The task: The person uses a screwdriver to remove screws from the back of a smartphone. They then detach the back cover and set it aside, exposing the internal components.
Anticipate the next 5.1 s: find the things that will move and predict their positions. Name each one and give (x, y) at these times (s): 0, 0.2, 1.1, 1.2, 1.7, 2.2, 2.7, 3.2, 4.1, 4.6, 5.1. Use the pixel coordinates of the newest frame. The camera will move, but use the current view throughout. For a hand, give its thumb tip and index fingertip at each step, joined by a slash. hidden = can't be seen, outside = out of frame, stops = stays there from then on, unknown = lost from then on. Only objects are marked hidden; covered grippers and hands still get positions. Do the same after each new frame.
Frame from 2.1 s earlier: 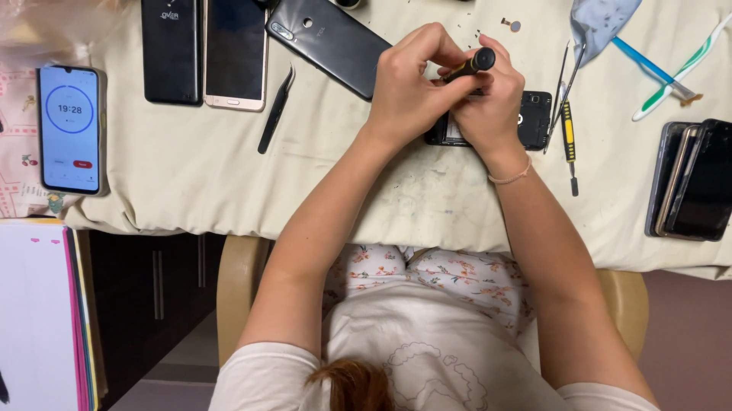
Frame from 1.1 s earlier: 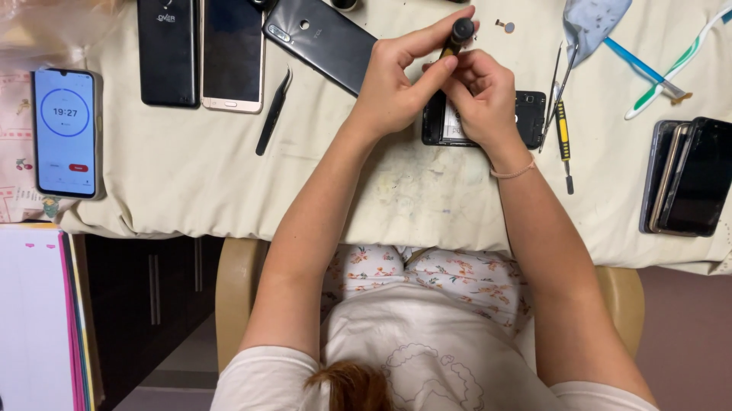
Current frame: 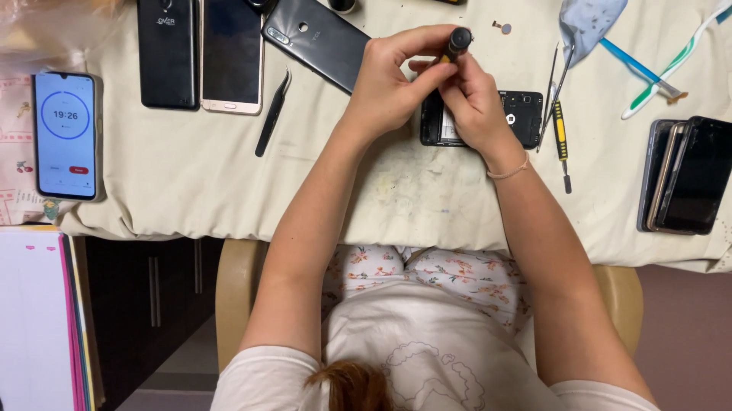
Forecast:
black and yellow screwdriver: (450, 55) (453, 56) (445, 58) (454, 36) (460, 40) (460, 41) (447, 47) (446, 63) (462, 48) (494, 36) (507, 35)
left hand: (448, 64)/(462, 33) (460, 68)/(471, 31) (455, 66)/(451, 41) (455, 49)/(435, 6) (408, 14)/(410, 16) (406, 14)/(411, 18) (451, 59)/(462, 29) (453, 71)/(456, 48) (446, 46)/(438, 19) (420, 86)/(422, 87) (416, 86)/(412, 95)
right hand: (440, 75)/(430, 51) (433, 75)/(431, 68) (433, 79)/(422, 68) (440, 75)/(441, 45) (446, 70)/(445, 49) (447, 69)/(446, 49) (441, 72)/(425, 67) (428, 88)/(423, 76) (434, 76)/(435, 60) (469, 48)/(483, 37) (487, 40)/(503, 29)

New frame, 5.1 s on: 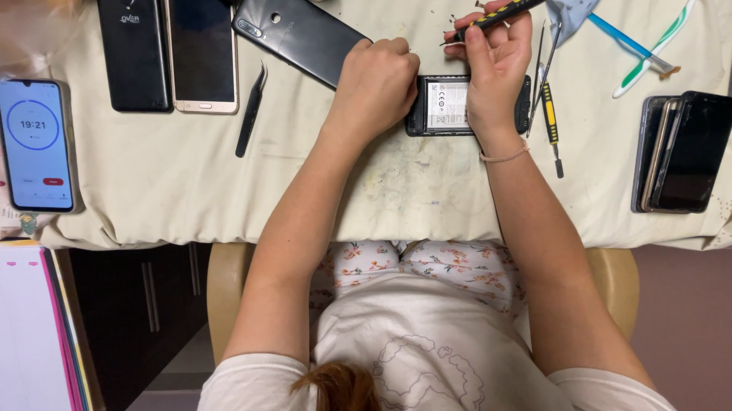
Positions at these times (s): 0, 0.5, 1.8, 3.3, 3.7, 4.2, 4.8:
black and yellow screwdriver: (492, 19) (504, 15) (463, 59) (431, 93) (437, 92) (411, 73) (428, 81)
left hand: (402, 77)/(398, 86) (412, 56)/(403, 65) (407, 139)/(411, 77) (395, 124)/(420, 57) (456, 114)/(462, 105) (419, 84)/(426, 74) (452, 88)/(403, 80)
right hand: (472, 25)/(487, 13) (484, 19)/(500, 9) (433, 69)/(437, 75) (406, 108)/(410, 110) (419, 113)/(421, 110) (427, 121)/(418, 93) (424, 97)/(422, 97)

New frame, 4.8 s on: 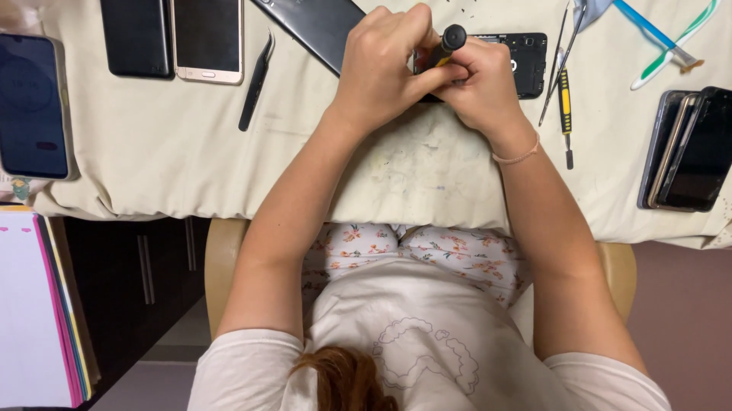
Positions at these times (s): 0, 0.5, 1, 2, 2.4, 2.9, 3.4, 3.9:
black and yellow screwdriver: (443, 55) (463, 38) (455, 30) (436, 33) (446, 31) (441, 30) stops
left hand: (468, 62)/(417, 51) (424, 103)/(410, 42) (440, 40)/(463, 14) (443, 45)/(434, 33) (443, 41)/(461, 9) (450, 31)/(431, 34) (442, 57)/(444, 40) (441, 57)/(443, 45)
right hand: (436, 73)/(434, 73) (433, 63)/(431, 56) (425, 46)/(439, 36) (441, 60)/(432, 47) (426, 57)/(432, 44) (434, 23)/(450, 16) (456, 28)/(458, 22) (459, 14)/(447, 9)

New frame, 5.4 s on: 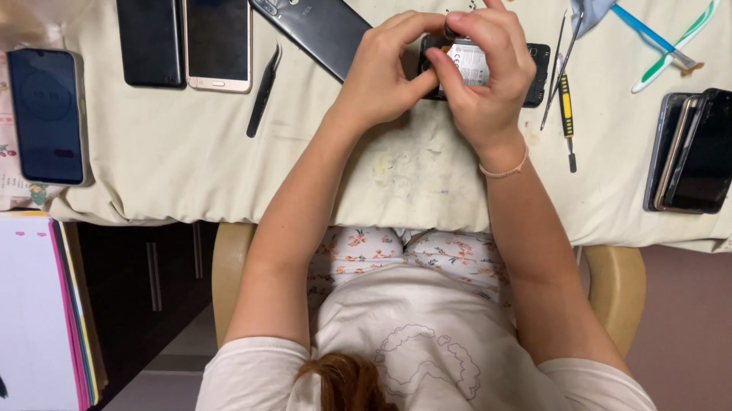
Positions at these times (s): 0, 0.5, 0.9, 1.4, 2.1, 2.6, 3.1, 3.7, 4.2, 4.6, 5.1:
black and yellow screwdriver: (446, 40) (441, 41) (443, 40) (441, 36) (467, 34) (470, 32) (459, 34) (460, 34) (484, 25) (531, 9) (537, 5)
left hand: (439, 61)/(453, 30) (431, 68)/(458, 19) (435, 70)/(459, 22) (426, 63)/(452, 43) (401, 87)/(389, 62) (409, 92)/(405, 58) (410, 90)/(403, 58) (413, 71)/(411, 70) (413, 65)/(410, 73) (415, 73)/(408, 72) outside/(414, 10)
right hand: (435, 41)/(451, 21) (447, 48)/(449, 15) (453, 42)/(461, 10) (448, 47)/(457, 12) (423, 53)/(434, 66) (433, 42)/(436, 59) (423, 58)/(428, 67) (436, 40)/(437, 48) (490, 6)/(512, 19) outside/(522, 16) outside/(519, 7)

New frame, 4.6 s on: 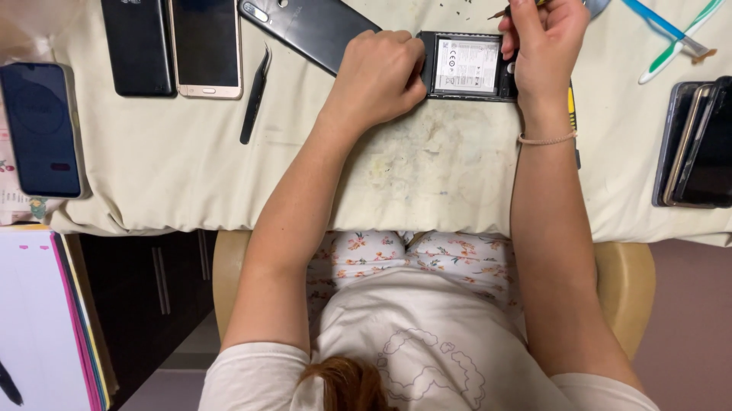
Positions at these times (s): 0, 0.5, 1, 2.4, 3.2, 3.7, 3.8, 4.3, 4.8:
black and yellow screwdriver: (528, 5) outside (544, 14) (447, 58) (418, 66) (443, 72) (447, 68) (444, 69) (432, 58)
left hand: (410, 75)/(402, 75) outside/(406, 10) unknown
right hand: outside/(519, 12) outside/(515, 3) (491, 13)/(479, 28) (413, 84)/(440, 95) (425, 81)/(429, 69) (435, 81)/(426, 77) (439, 79)/(436, 68) (432, 85)/(421, 74) (430, 84)/(426, 59)

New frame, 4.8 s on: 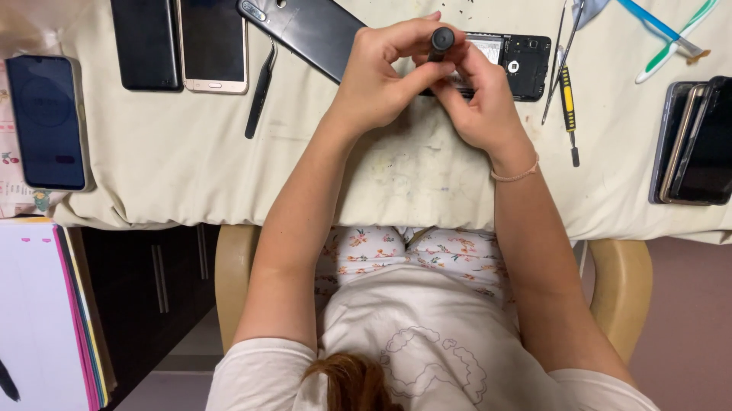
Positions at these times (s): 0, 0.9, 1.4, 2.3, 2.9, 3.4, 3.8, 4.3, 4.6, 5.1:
black and yellow screwdriver: (437, 53) (460, 57) (448, 45) (436, 42) (446, 59) (473, 36) (465, 41) (465, 37) (501, 20) (640, 15)
left hand: (451, 63)/(457, 41) (462, 64)/(471, 36) (450, 56)/(465, 26) (444, 57)/(458, 12) (443, 64)/(453, 35) (400, 3)/outside (403, 9)/(411, 1) (406, 38)/(419, 24) (414, 87)/(421, 89) (414, 80)/(418, 87)
right hand: (433, 79)/(430, 55) (437, 74)/(438, 55) (433, 70)/(436, 46) (431, 76)/(430, 81) (427, 86)/(430, 71) (438, 73)/(453, 50) (433, 78)/(444, 48) (437, 76)/(447, 53) (460, 53)/(481, 34) (575, 32)/(615, 13)

